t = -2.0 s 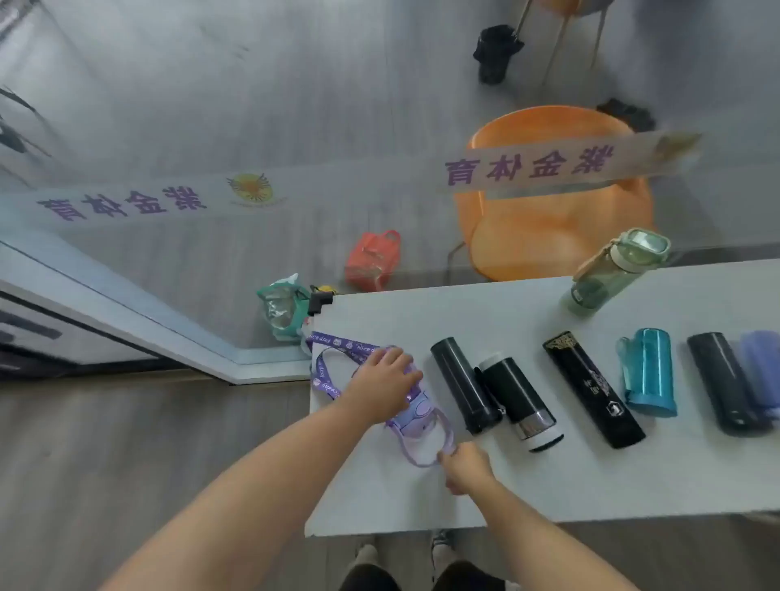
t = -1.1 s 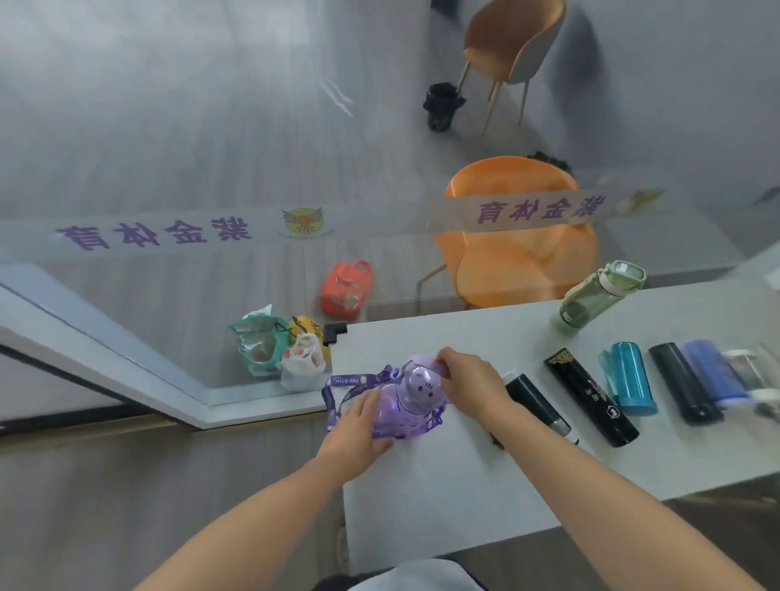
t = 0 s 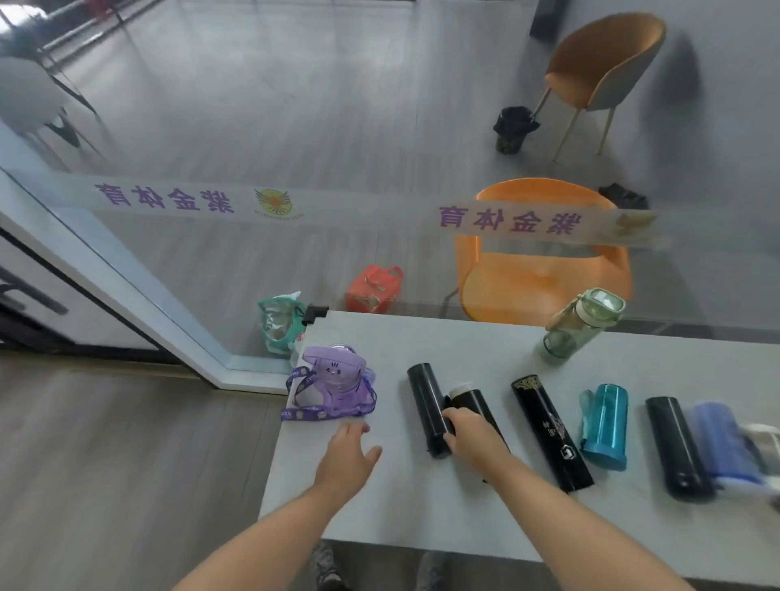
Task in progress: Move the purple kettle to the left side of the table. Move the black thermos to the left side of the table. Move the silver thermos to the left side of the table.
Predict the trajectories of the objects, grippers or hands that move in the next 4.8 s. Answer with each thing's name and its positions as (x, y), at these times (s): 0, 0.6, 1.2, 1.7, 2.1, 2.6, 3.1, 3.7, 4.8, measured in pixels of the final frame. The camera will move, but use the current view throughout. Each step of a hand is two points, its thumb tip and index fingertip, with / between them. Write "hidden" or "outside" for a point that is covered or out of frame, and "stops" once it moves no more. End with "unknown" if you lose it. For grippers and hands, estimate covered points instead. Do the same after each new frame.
dark gray bottle with black lid and loop: (428, 408) (424, 408) (418, 404) (422, 399) (410, 408) stops
black thermos with silver band: (473, 406) (473, 406) (473, 406) (473, 406) (464, 433) (502, 449) (480, 404) stops
left hand: (380, 446)/(368, 429) (417, 455)/(413, 434) (414, 411)/(414, 395) (429, 414)/(425, 399) (479, 481)/(461, 452) (518, 472)/(502, 450) (486, 417)/(483, 410) (558, 493)/(547, 466) (566, 438)/(559, 421)
right hand: (446, 433)/(443, 414) (437, 457)/(429, 417) (437, 409)/(434, 397) (485, 418)/(480, 412) (495, 480)/(480, 439) (534, 474)/(511, 440) (518, 405)/(509, 400) (591, 489)/(572, 444) (581, 421)/(570, 407)

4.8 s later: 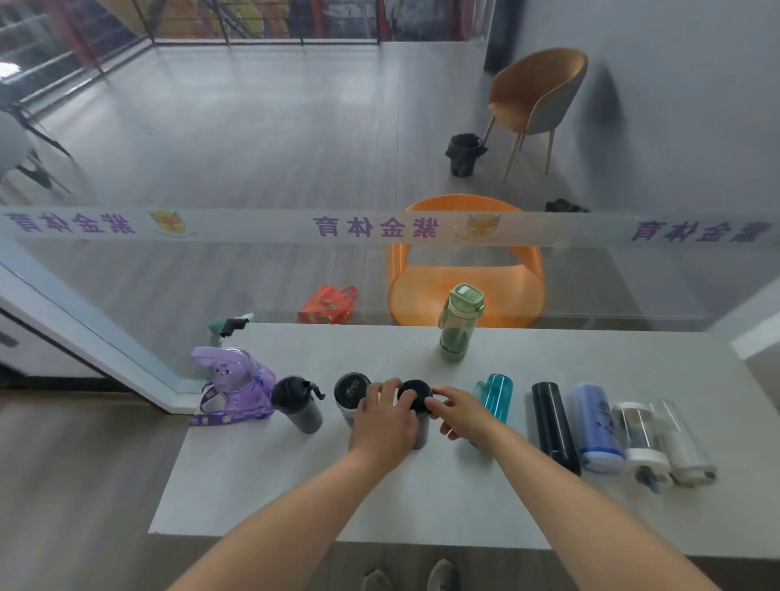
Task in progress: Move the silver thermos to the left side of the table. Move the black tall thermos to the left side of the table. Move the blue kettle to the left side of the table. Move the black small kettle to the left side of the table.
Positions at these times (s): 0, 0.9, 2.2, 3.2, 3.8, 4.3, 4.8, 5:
teal blue bottle: (495, 398) (498, 411) (474, 415) stops
glossy black bottle: (555, 426) (555, 426) (555, 426) (553, 398) stops
lavender bottle with blue-rimmed lid: (597, 428) (597, 428) (597, 428) (597, 428) (598, 425) (588, 426) (590, 448) (580, 442)
left hand: (409, 413)/(407, 400) (497, 443)/(486, 425) (558, 464)/(548, 441) (571, 398)/(573, 388) (609, 429)/(611, 412) (597, 461)/(586, 444) (609, 453)/(602, 439) (600, 453)/(590, 435)
right hand: (426, 399)/(427, 389) (503, 446)/(507, 411) (582, 482)/(584, 459) (578, 407)/(571, 403) (630, 452)/(620, 430) (610, 467)/(605, 430) (624, 453)/(609, 435) (614, 447)/(601, 431)

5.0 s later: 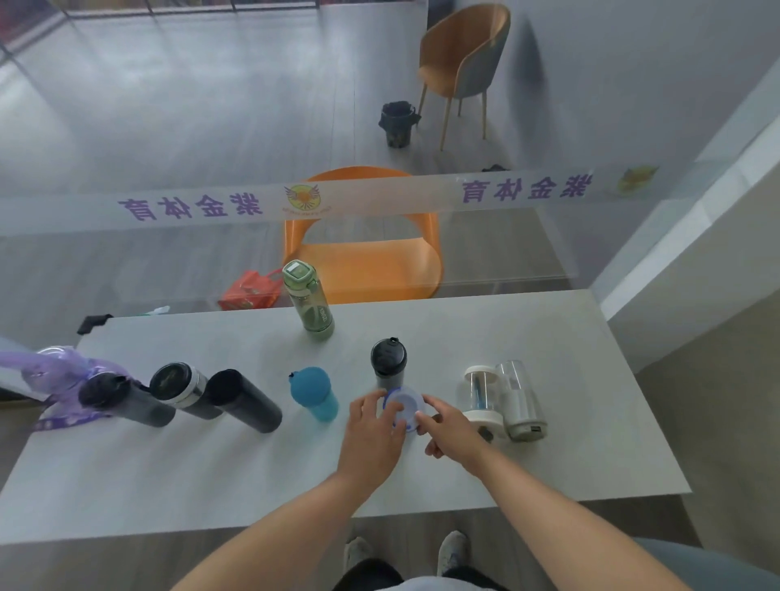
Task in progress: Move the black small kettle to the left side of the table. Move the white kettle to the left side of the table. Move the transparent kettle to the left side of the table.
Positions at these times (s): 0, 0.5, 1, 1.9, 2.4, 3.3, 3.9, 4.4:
clear cup with white lid: (483, 400) (479, 398) (470, 392) (464, 380) stops
transparent bottle with gray lid: (522, 401) (522, 401) (522, 401) (522, 401) (519, 399) (535, 363) stops
left hand: (403, 420)/(398, 403) (476, 423)/(468, 406) (481, 411)/(468, 397) (530, 405)/(529, 403) (530, 431)/(516, 411) (548, 385)/(544, 364) (482, 436)/(478, 408) (225, 544)/(224, 505)
right hand: (418, 412)/(420, 397) (497, 422)/(490, 402) (496, 410)/(486, 383) (552, 384)/(541, 379) (545, 431)/(537, 394) (568, 368)/(558, 353) (530, 408)/(523, 389) (279, 489)/(278, 459)

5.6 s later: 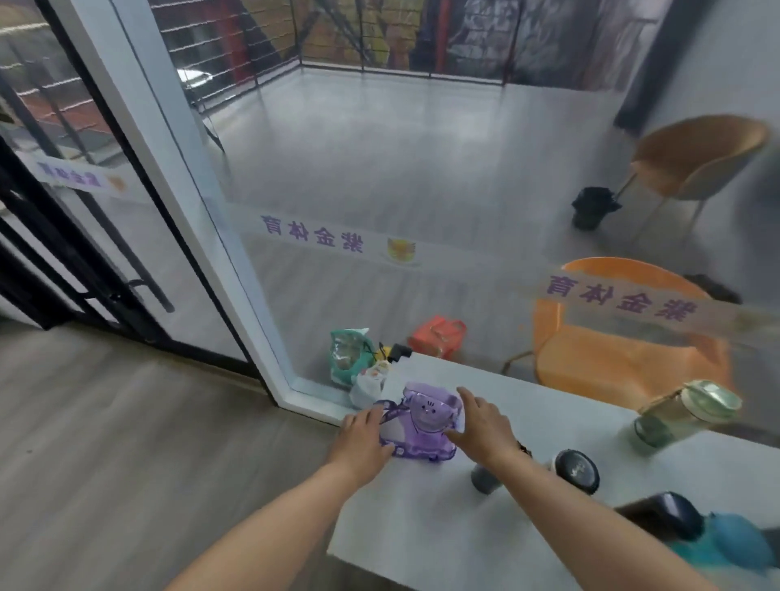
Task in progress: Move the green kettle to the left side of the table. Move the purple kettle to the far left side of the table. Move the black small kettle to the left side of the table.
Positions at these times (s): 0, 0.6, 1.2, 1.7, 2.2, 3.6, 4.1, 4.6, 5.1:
purple cartoon bottle with strap: (423, 424) (432, 422) (430, 359) (431, 353) stops
dark gray bottle with black lid and loop: (489, 476) (489, 476) (489, 476) (489, 476) (489, 476) (489, 363) (492, 361) (502, 361) (502, 361)
black thermos with silver band: (572, 473) (572, 473) (572, 473) (572, 473) (572, 473) (572, 473) (572, 473) (572, 473) (558, 461)
left hand: (393, 444)/(382, 408) (438, 419)/(415, 373) (434, 357)/(416, 316) (431, 355)/(412, 307) (442, 399)/(441, 385) (466, 385)/(467, 369) (469, 386)/(470, 372) (509, 375)/(520, 375) (504, 384)/(512, 382)
right hand: (445, 429)/(461, 388) (446, 414)/(449, 384) (443, 356)/(451, 331) (444, 355)/(456, 323) (482, 388)/(492, 380) (494, 367)/(497, 341) (495, 366)/(502, 336) (549, 435)/(561, 407) (571, 474)/(567, 438)

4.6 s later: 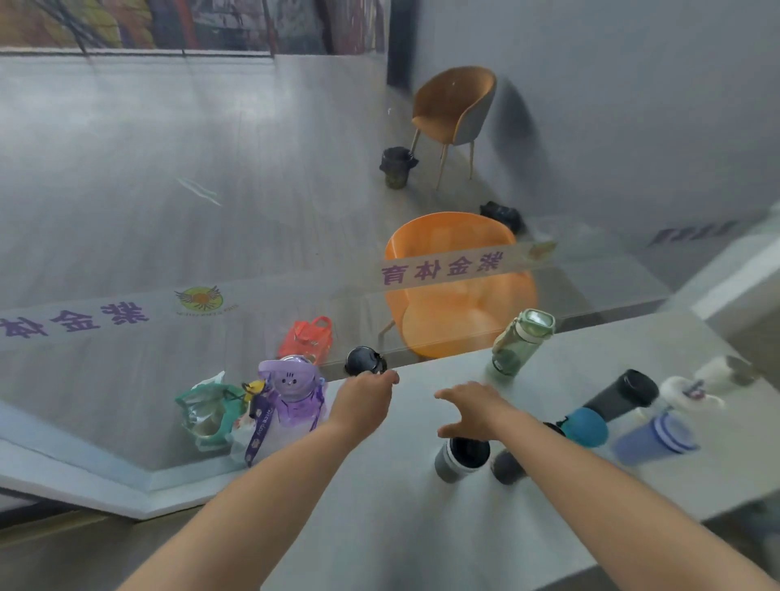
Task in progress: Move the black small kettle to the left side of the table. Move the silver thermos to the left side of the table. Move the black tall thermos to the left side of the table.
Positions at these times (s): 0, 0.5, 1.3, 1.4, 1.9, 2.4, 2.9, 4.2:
black thermos with silver band: (461, 457) (451, 442) (412, 368) (411, 367) (412, 368) (414, 367) hidden (416, 365)
tall black thermos with gold print: (508, 467) (508, 467) (508, 467) (508, 467) (508, 467) (508, 467) (533, 455) (476, 354)
left hand: (380, 389)/(390, 383) (379, 400)/(386, 393) (379, 373)/(372, 353) (377, 374)/(371, 353) (377, 373)/(372, 352) (389, 373)/(380, 347) (453, 380)/(454, 359) (436, 373)/(428, 362)
right hand: (436, 430)/(436, 392) (466, 452)/(452, 418) (418, 373)/(407, 340) (417, 373)/(406, 340) (420, 374)/(408, 342) (421, 374)/(413, 336) (526, 444)/(521, 402) (481, 356)/(462, 328)

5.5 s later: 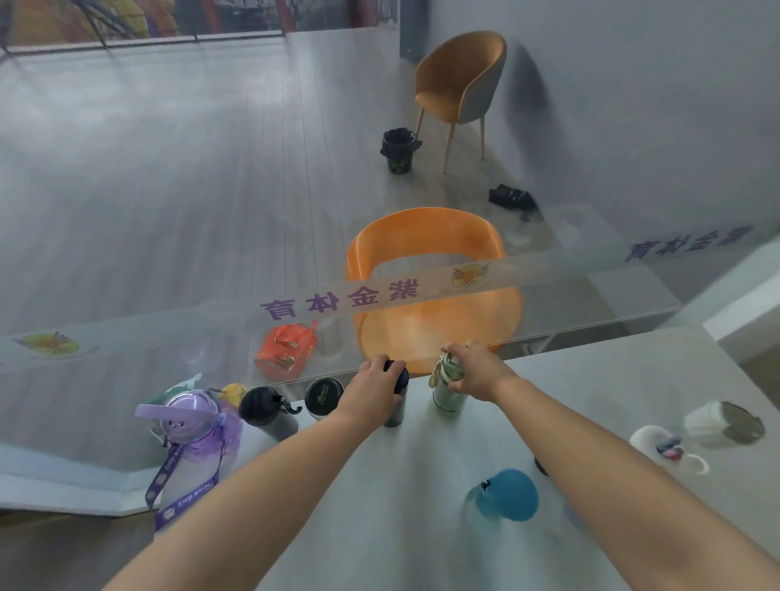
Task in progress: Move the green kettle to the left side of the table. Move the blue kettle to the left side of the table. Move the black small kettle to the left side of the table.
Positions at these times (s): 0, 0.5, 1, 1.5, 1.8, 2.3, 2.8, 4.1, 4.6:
teal blue bottle: (505, 496) (505, 496) (501, 503) (500, 444) (511, 399) (510, 385) (508, 379) stops
glossy black bottle: (540, 465) (540, 465) (540, 465) (540, 465) (540, 465) (540, 465) (540, 465) (571, 370) (589, 370)
light green bottle: (448, 384) (449, 385) (463, 377) stops
left hand: (398, 394)/(401, 361) (405, 402)/(406, 362) (477, 419)/(482, 377) (465, 400)/(471, 366) (473, 400)/(467, 365) (479, 399)/(468, 364) (505, 390)/(509, 374) (545, 400)/(535, 383) (558, 410)/(551, 389)
right hand: (449, 386)/(444, 350) (454, 397)/(449, 343) (508, 525)/(500, 461) (516, 451)/(499, 419) (522, 407)/(508, 377) (525, 391)/(505, 358) (542, 396)/(533, 360) (582, 382)/(558, 349) (602, 389)/(597, 342)

